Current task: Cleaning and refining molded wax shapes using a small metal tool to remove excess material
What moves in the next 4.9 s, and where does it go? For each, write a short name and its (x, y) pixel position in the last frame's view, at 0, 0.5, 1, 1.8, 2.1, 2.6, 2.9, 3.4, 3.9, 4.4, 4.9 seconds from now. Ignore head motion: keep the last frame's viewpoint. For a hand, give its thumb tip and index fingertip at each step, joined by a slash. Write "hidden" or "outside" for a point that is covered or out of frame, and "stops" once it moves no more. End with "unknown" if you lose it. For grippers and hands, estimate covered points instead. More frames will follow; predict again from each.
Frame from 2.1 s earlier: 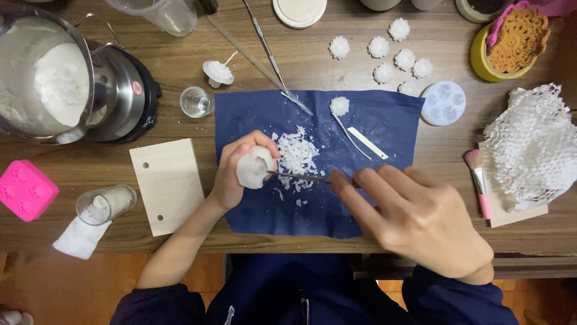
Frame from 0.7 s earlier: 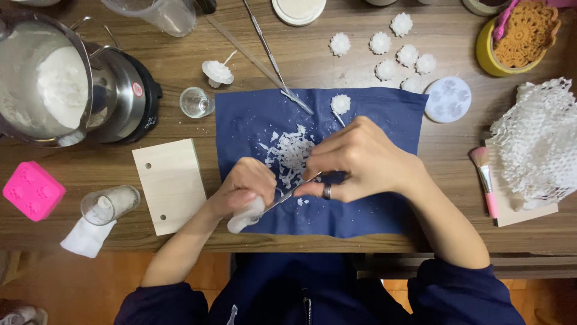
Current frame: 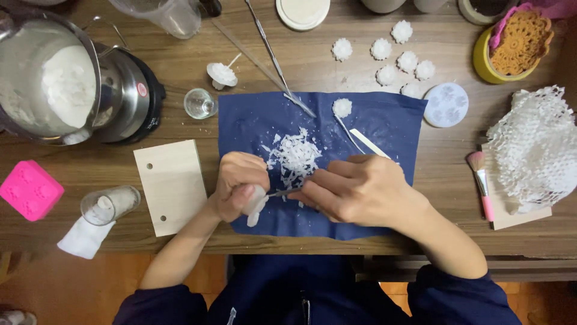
white molded wax piece: (255, 204) (244, 211) (249, 170) (263, 169) (257, 158) (276, 150) (271, 151) (274, 154) (278, 157) (273, 154) (256, 152)
slim metal carving tool: (293, 190) (297, 185) (316, 165) (338, 162) (338, 172) (324, 151) (327, 150) (332, 189) (334, 163) (337, 142) (323, 150)
left hand: (254, 186)/(257, 198) (245, 202)/(259, 210) (248, 165)/(264, 170) (291, 163)/(295, 156) (264, 161)/(281, 145) (292, 156)/(287, 133) (293, 154)/(271, 127) (299, 162)/(278, 137) (302, 164)/(285, 141) (286, 167)/(279, 141) (250, 132)/(262, 137)
right hand: (289, 191)/(325, 193) (286, 196)/(311, 185) (329, 159)/(373, 178) (346, 159)/(397, 175) (348, 174)/(392, 185) (333, 153)/(337, 150) (330, 153)/(344, 155) (350, 177)/(356, 175) (344, 162)/(350, 167) (353, 143)/(348, 150) (364, 149)/(365, 157)

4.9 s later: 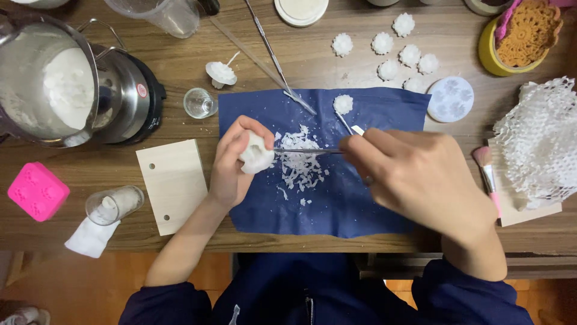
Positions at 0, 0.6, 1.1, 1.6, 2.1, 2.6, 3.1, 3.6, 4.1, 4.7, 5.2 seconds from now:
white molded wax piece: (256, 153) (256, 162) (262, 156) (264, 168) (256, 181) (246, 177) (262, 184) (276, 185) (273, 185) (277, 175) (268, 180)
slim metal carving tool: (323, 151) (288, 177) (300, 170) (298, 175) (294, 178) (306, 174) (331, 178) (335, 176) (339, 180) (344, 176) (309, 189)
left hand: (250, 134)/(262, 138) (241, 138)/(261, 145) (240, 142)/(259, 142) (256, 147)/(260, 155) (253, 157)/(258, 167) (238, 154)/(250, 161) (270, 172)/(283, 168) (290, 168)/(293, 183) (294, 175)/(294, 179) (278, 155)/(295, 160) (264, 152)/(275, 171)
right hand: (365, 149)/(366, 157) (307, 176)/(315, 190) (318, 171)/(322, 179) (316, 174)/(332, 215) (310, 172)/(332, 213) (317, 176)/(350, 191) (344, 179)/(384, 198) (348, 178)/(392, 200) (354, 185)/(390, 193) (359, 181)/(399, 190) (326, 199)/(340, 192)

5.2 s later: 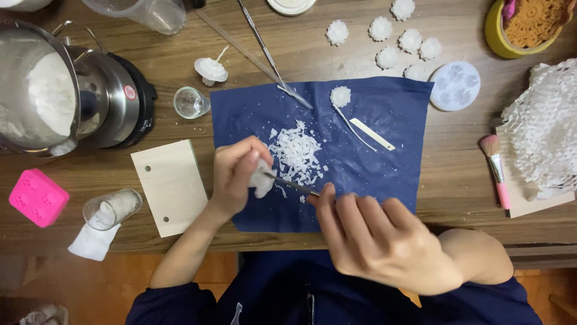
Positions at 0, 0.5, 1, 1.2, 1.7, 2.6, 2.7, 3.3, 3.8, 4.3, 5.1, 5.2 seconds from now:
white molded wax piece: (261, 179) (262, 184) (252, 183) (250, 183) (243, 182) (234, 200) (238, 201) (252, 197) (241, 185) (237, 180) (247, 181) (246, 185)
slim metal carving tool: (302, 189) (289, 197) (283, 197) (280, 196) (276, 192) (276, 195) (287, 198) (291, 204) (275, 197) (281, 178) (278, 187) (276, 188)
left hand: (256, 150)/(270, 169) (253, 161)/(268, 174) (240, 160)/(260, 172) (235, 159)/(255, 171) (230, 161)/(247, 172) (233, 200)/(237, 188) (242, 198)/(238, 185) (242, 180)/(263, 187) (220, 168)/(235, 174) (222, 149)/(245, 173) (230, 157)/(249, 170) (232, 161)/(252, 172)
right hand: (320, 198)/(335, 190) (305, 204)/(321, 206) (291, 208)/(317, 209) (294, 204)/(318, 229) (290, 195)/(313, 226) (286, 201)/(314, 202) (296, 204)/(329, 208) (296, 214)/(331, 234) (276, 204)/(304, 216) (302, 176)/(318, 180) (287, 197)/(308, 185) (284, 198)/(310, 191)

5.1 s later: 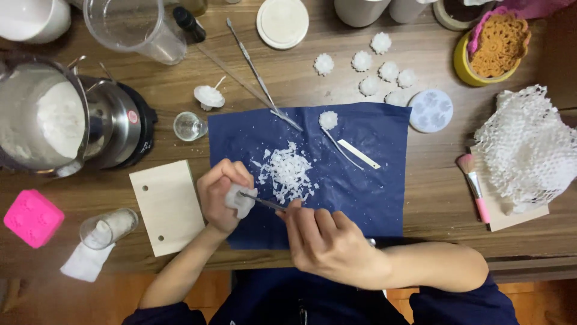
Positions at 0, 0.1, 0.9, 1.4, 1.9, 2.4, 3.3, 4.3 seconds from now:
white molded wax piece: (241, 200) (240, 203) (242, 187) (249, 190) (256, 188) (261, 192) (260, 182) (250, 170)
slim metal carving tool: (270, 204) (269, 206) (304, 199) (312, 194) (325, 184) (318, 194) (342, 183) (306, 187)
left hand: (225, 177)/(243, 189) (227, 181)/(245, 191) (235, 163)/(250, 174) (266, 179)/(272, 189) (275, 177)/(278, 187) (287, 187)/(285, 195) (266, 172)/(264, 175) (236, 164)/(262, 152)
right hand: (279, 214)/(298, 202) (276, 215)/(300, 208) (322, 197)/(337, 202) (322, 195)/(355, 212) (338, 190)/(357, 193) (332, 194)/(357, 203) (358, 190)/(369, 182) (333, 187)/(333, 190)

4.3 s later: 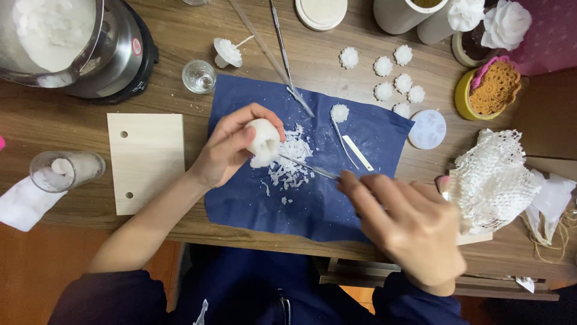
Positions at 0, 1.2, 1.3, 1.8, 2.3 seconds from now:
white molded wax piece: (262, 142) (251, 152) (256, 153) (281, 146) (279, 168)
slim metal carving tool: (320, 172) (335, 171) (325, 166) (300, 139) (284, 195)
left hand: (254, 131)/(276, 127) (263, 127)/(268, 147) (263, 128)/(272, 138) (253, 136)/(291, 118) (300, 190)/(296, 157)
right hand: (347, 177)/(348, 180) (350, 171)/(370, 189) (347, 170)/(357, 178) (282, 171)/(297, 139) (287, 188)/(295, 182)

